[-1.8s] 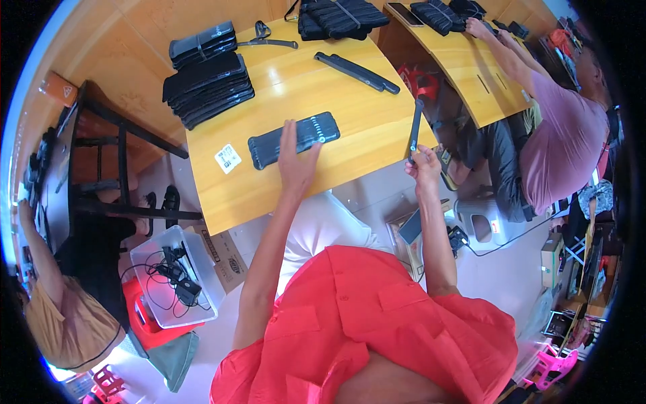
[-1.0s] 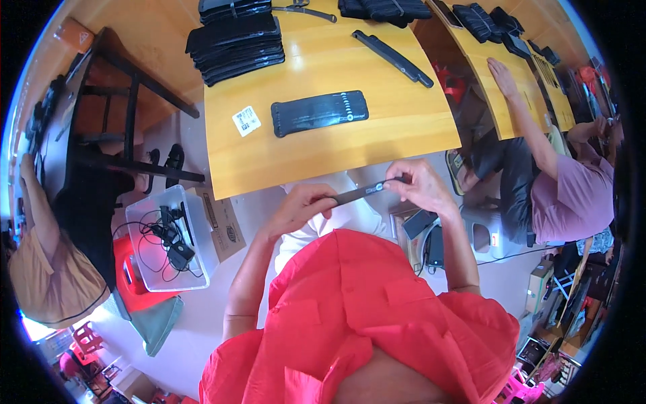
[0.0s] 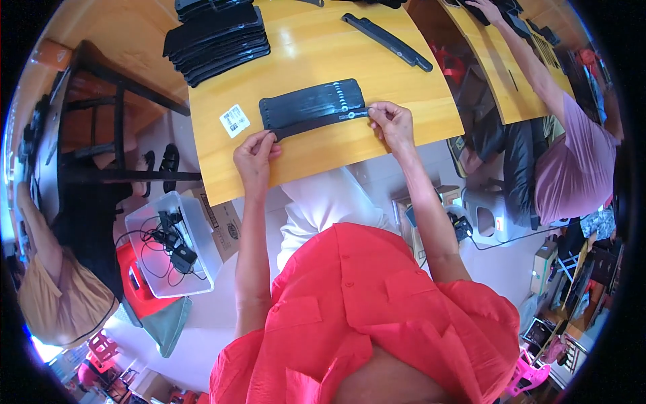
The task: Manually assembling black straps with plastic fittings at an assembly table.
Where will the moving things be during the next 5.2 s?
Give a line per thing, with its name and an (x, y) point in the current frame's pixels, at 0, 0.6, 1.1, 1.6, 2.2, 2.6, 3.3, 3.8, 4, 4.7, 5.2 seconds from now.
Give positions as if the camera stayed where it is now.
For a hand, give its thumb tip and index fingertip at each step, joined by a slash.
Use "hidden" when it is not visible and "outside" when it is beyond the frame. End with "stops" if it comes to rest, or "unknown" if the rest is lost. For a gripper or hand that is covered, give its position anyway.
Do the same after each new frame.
left hand: (272, 135)/(271, 131) (270, 135)/(268, 133) (267, 136)/(266, 135) (268, 135)/(267, 135) (268, 133)/(267, 136) (268, 132)/(266, 135) (268, 132)/(266, 134) (268, 132)/(266, 135) (268, 131)/(266, 134) (267, 127)/(265, 132) (248, 114)/(250, 125)
right hand: (370, 110)/(367, 110) (368, 109)/(368, 109) (368, 111)/(368, 110) (368, 111)/(368, 109) (368, 111)/(369, 109) (368, 109)/(369, 107) (367, 106)/(368, 105) (367, 106)/(368, 106) (366, 106)/(368, 105) (368, 104)/(367, 105) (387, 108)/(387, 106)

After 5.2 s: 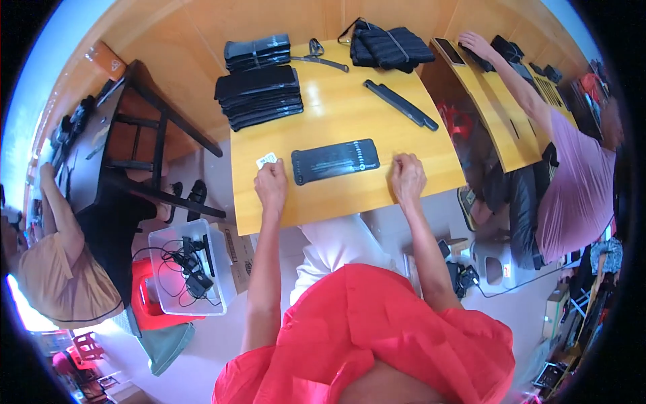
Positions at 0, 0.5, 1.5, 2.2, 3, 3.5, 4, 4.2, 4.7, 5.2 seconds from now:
flat set of overlapping black straps: (335, 161) (337, 155) (435, 136) (339, 150) (349, 167) (346, 170) (348, 178) (342, 176) (351, 199) (343, 224)
left hand: (281, 159)/(281, 169) (294, 144)/(284, 158) (374, 71)/(348, 82) (353, 186)/(344, 188) (368, 198)/(350, 168) (372, 200)/(348, 167) (350, 213)/(353, 191) (328, 192)/(327, 180) (298, 192)/(317, 192) (271, 208)/(292, 220)
right hand: (398, 162)/(398, 161) (397, 160)/(399, 158) (398, 159)/(398, 161) (399, 160)/(399, 160) (331, 147)/(335, 127) (325, 150)/(326, 126) (352, 131)/(348, 122) (373, 144)/(366, 133) (395, 170)/(388, 170) (404, 172)/(387, 188)

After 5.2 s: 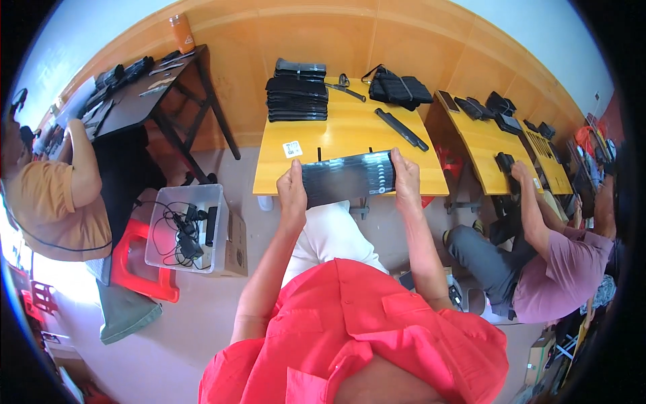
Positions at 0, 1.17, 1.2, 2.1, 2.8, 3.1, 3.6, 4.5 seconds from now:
flat set of overlapping black straps: (347, 178) (318, 135) (315, 127) (295, 91) (297, 89) (297, 89) (298, 88) (300, 84)
left hand: (294, 161)/(307, 177) (284, 142)/(286, 145) (281, 133)/(283, 135) (264, 93)/(259, 92) (268, 87)/(267, 87) (265, 87)/(265, 88) (270, 85)/(267, 87) (262, 157)/(260, 155)
right hand: (395, 148)/(382, 163) (359, 137)/(355, 140) (356, 129)/(352, 132) (322, 92)/(326, 92) (326, 92)/(327, 91) (327, 91)/(327, 90) (327, 90)/(328, 89) (421, 157)/(425, 151)

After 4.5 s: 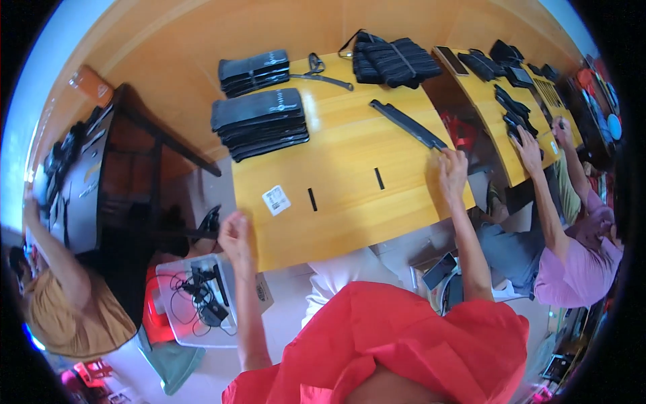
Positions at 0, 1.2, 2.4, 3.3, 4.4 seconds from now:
bundle of black straps: (409, 124) (409, 124) (405, 122) (335, 206) (350, 222)
left hand: (243, 217)/(240, 212) (272, 152)/(265, 151) (269, 174)/(266, 171) (361, 225)/(354, 210) (389, 261)/(380, 232)
right hand: (439, 159)/(442, 150) (371, 190)/(372, 183) (426, 138)/(436, 131) (386, 248)/(381, 222) (404, 269)/(394, 244)

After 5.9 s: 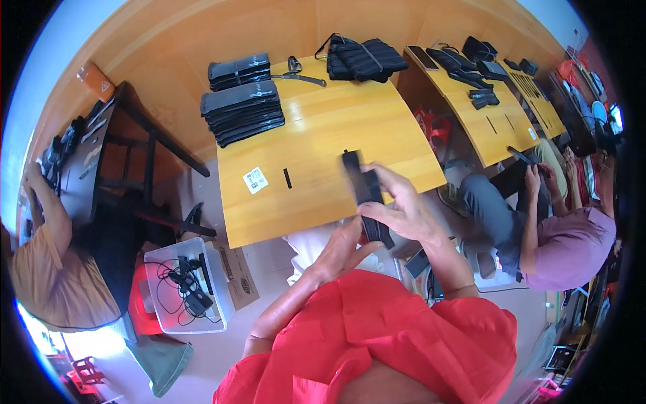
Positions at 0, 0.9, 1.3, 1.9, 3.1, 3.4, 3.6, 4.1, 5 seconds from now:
bundle of black straps: (367, 198) (369, 213) (371, 221) (377, 213) (405, 159) (389, 136) (387, 130) (379, 120) (379, 120)
thin bundle of black straps: hidden hidden hidden hidden (304, 233) (294, 234) (298, 232) (311, 225) (301, 188)
left hand: (376, 248)/(370, 223) (360, 199)/(358, 216) (363, 206)/(362, 227) (350, 210)/(362, 225) (242, 237)/(264, 241) (236, 242)/(258, 243) (240, 238)/(261, 241) (250, 231)/(273, 238) (313, 206)/(327, 200)
right hand: (360, 210)/(356, 177) (359, 226)/(365, 204) (360, 227)/(371, 213) (362, 212)/(372, 198) (388, 109)/(385, 120) (375, 117)/(386, 108) (388, 149)/(397, 131) (378, 145)/(381, 128) (349, 205)/(337, 222)

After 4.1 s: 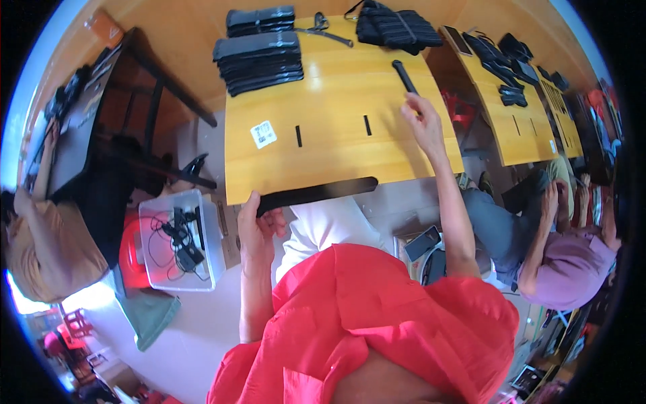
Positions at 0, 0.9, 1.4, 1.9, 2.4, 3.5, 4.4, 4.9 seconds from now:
thin bundle of black straps: (316, 192) (311, 149) (314, 145) (313, 145) (313, 144) (330, 161) (356, 188) (278, 206)
single black strap: hidden hidden hidden hidden hidden hidden (388, 178) (485, 116)
left hand: (248, 191)/(273, 201) (322, 172)/(338, 167) (339, 176)/(341, 163) (349, 186)/(342, 164) (352, 186)/(344, 165) (356, 206)/(358, 183) (341, 238)/(352, 216) (257, 248)/(276, 245)
right hand: (400, 117)/(405, 99) (362, 176)/(345, 192) (368, 196)/(365, 186) (369, 197)/(366, 190) (370, 194)/(367, 188) (364, 222)/(364, 194) (413, 158)/(414, 162) (515, 136)/(512, 136)

